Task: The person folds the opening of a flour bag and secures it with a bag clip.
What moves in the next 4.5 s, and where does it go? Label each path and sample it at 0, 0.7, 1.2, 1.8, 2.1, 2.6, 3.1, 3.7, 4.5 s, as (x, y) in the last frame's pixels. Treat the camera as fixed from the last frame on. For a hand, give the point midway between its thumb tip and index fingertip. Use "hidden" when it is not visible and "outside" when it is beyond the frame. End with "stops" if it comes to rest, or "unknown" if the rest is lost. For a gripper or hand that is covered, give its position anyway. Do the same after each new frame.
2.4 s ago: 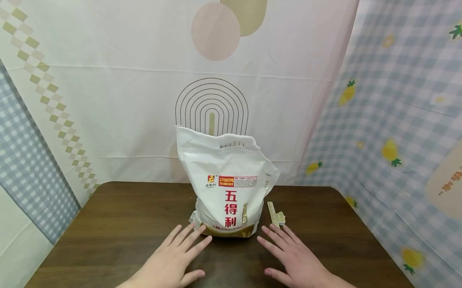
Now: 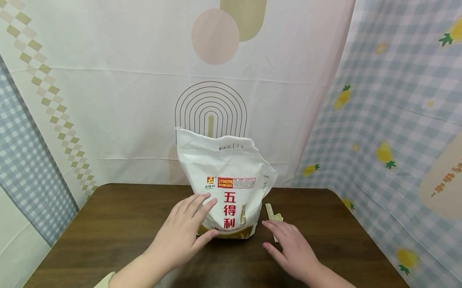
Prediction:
left hand: (219, 215) (222, 196) (219, 180) (220, 158) (220, 148) (223, 143) (221, 147) (222, 153) (222, 152)
right hand: (264, 232) (265, 222) (264, 213) (268, 204) (269, 200) (269, 193) (269, 186) (265, 181) (266, 185)

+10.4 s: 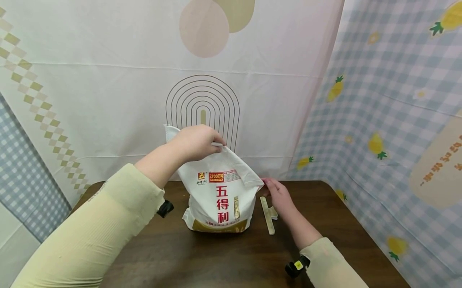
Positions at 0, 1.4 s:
right hand: (264, 181) (275, 209)

